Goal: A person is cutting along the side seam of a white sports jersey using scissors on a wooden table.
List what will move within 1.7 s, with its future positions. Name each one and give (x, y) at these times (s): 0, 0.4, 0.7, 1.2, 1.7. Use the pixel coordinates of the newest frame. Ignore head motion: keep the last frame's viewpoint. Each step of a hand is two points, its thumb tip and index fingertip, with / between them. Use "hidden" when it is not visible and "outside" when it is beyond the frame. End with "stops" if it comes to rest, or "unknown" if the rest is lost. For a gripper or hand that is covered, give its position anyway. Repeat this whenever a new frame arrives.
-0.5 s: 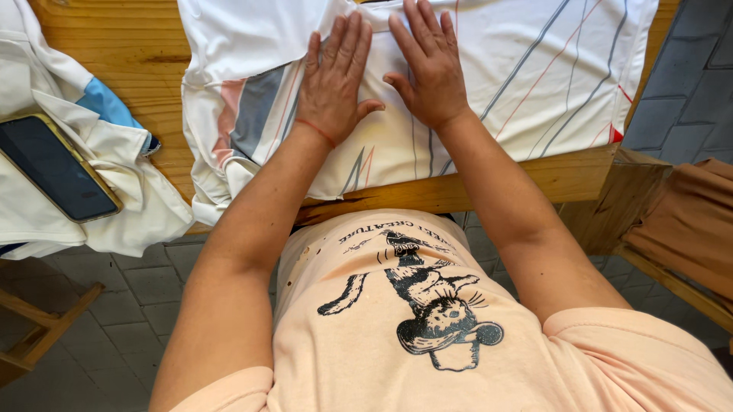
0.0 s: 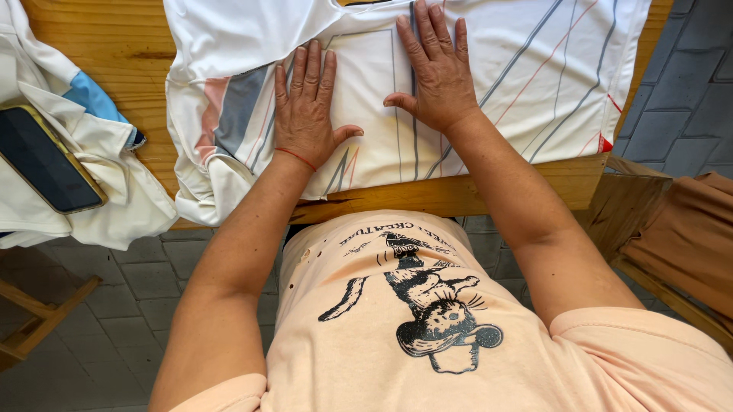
left hand: (366, 132)/(335, 55) (392, 113)/(367, 49) (396, 119)/(364, 45) (353, 96)/(294, 51) (343, 103)/(271, 65)
right hand: (380, 103)/(397, 23) (412, 80)/(432, 17) (471, 64)/(515, 1) (533, 43)/outside (525, 56)/outside

